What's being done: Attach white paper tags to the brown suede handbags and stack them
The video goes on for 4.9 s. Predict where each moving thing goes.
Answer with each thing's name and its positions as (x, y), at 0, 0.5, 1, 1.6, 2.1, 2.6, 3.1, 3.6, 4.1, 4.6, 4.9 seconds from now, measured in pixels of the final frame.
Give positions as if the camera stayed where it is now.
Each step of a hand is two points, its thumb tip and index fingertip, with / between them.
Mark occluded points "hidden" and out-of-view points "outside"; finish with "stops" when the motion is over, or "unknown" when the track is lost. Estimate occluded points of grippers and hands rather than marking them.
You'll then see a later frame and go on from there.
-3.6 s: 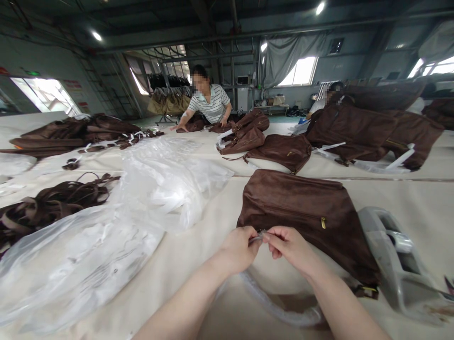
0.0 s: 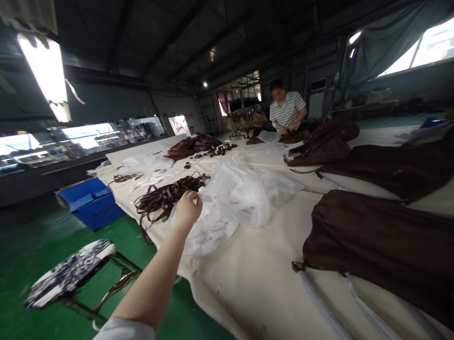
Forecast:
brown suede handbag: hidden (409, 255) (412, 259) (415, 257) (394, 242) (388, 238) (393, 240) (395, 244) stops
white paper tag: (196, 200) (276, 222) (284, 234) (285, 232) (424, 269) (382, 259) (393, 260) (426, 277) (426, 274) (425, 274) (429, 276)
left hand: (201, 199)/(202, 199) (269, 223)/(271, 229) (273, 222)/(272, 226) (281, 239)/(280, 239) (411, 264)/(401, 265) (387, 263)/(387, 257) (389, 262)/(394, 266) (424, 291)/(428, 294) (428, 277)/(436, 293) (431, 284)/(442, 299) (427, 279)/(436, 291)

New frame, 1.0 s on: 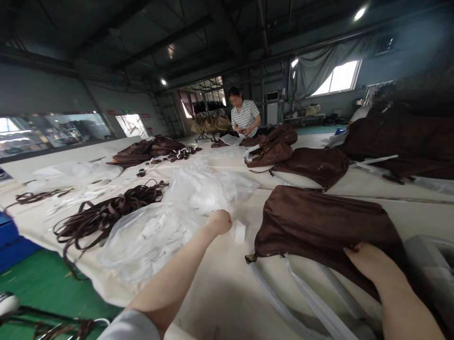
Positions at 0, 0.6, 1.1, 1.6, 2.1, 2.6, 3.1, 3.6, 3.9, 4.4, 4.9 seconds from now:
brown suede handbag: (326, 231) (328, 230) (316, 221) (312, 219) (314, 220) (316, 223) stops
white paper tag: (240, 232) (241, 230) (326, 238) (308, 237) (314, 236) (332, 243) (332, 241) (331, 241) (334, 242) (331, 238) (331, 239)
left hand: (230, 224)/(230, 227) (237, 238)/(236, 239) (319, 236)/(314, 239) (311, 239)/(311, 234) (311, 238)/(314, 240) (331, 253)/(333, 255) (333, 243)/(338, 253) (334, 247)/(340, 256) (332, 244)/(336, 251) (328, 241)/(332, 246) (335, 244)/(335, 247)
right hand: (346, 246)/(349, 257) (345, 248)/(350, 257) (348, 250)/(353, 257) (348, 249)/(348, 260) (335, 251)/(336, 261) (342, 249)/(340, 259) (338, 250)/(334, 256) (341, 251)/(340, 260) (338, 248)/(337, 257) (343, 250)/(340, 255) (343, 256)/(333, 252)

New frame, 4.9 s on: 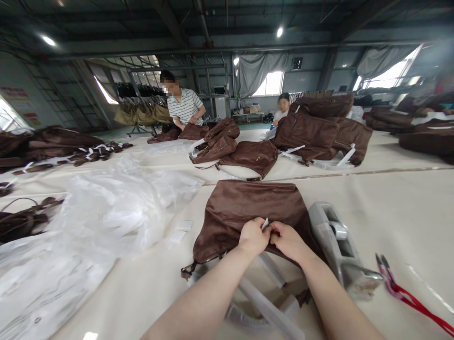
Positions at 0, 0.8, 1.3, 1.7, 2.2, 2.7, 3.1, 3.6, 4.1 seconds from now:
white paper tag: (265, 224) (263, 224) (268, 233) (265, 232) (266, 224) (264, 222) (261, 221) (260, 224) (265, 225)
left hand: (268, 227)/(269, 230) (266, 226)/(269, 233) (267, 227)/(269, 231) (264, 226)/(265, 227) (263, 223)/(266, 226) (263, 226)/(264, 220) (262, 225)/(265, 221) (261, 225)/(264, 226) (264, 225)/(267, 228)
right hand: (274, 236)/(267, 235) (267, 229)/(266, 239) (273, 231)/(272, 238) (270, 230)/(268, 233) (267, 231)/(266, 235) (268, 231)/(265, 231) (270, 228)/(266, 228) (264, 226)/(262, 231) (265, 224)/(268, 231)

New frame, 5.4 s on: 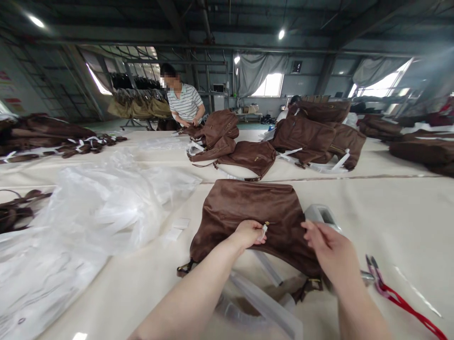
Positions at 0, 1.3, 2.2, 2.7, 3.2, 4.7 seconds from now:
white paper tag: (265, 230) (267, 224) (265, 225) (265, 222) (265, 220) (266, 226)
piece of clear tape: hidden (365, 284) (273, 215) (274, 213) (272, 214) (268, 226)
left hand: (268, 230)/(268, 232) (268, 227)/(270, 231) (266, 226)/(270, 230) (265, 224)/(267, 227) (265, 222)/(265, 222) (265, 227)/(270, 228)
right hand: (307, 227)/(304, 230) (362, 288)/(354, 284) (276, 217)/(271, 220) (276, 216)/(272, 220) (274, 215)/(272, 222) (263, 231)/(265, 236)

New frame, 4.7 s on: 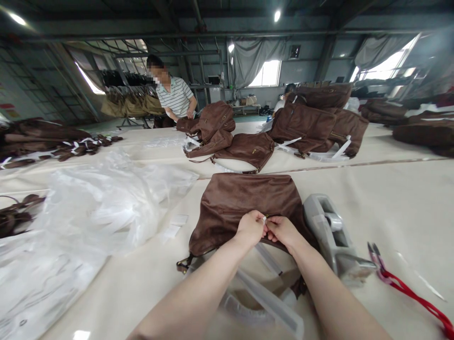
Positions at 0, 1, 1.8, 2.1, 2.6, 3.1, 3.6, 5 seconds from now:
left hand: (262, 221)/(268, 222) (265, 217)/(267, 219) (267, 221)/(275, 223) (270, 232)/(269, 233) (265, 219)/(265, 222) (264, 220)/(268, 225) (263, 218)/(267, 221) (263, 217)/(265, 220)
right hand: (261, 224)/(264, 229) (269, 216)/(273, 223) (270, 217)/(275, 223) (270, 214)/(274, 224) (267, 220)/(269, 232) (273, 215)/(269, 215) (270, 222)/(264, 213) (270, 222)/(265, 212)

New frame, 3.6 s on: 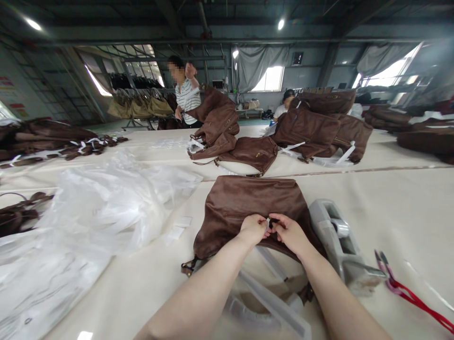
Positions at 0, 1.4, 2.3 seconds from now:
left hand: (267, 222)/(271, 225) (267, 221)/(269, 224) (194, 232)/(194, 245)
right hand: (275, 226)/(268, 216) (274, 226)/(269, 216) (259, 263)/(253, 237)

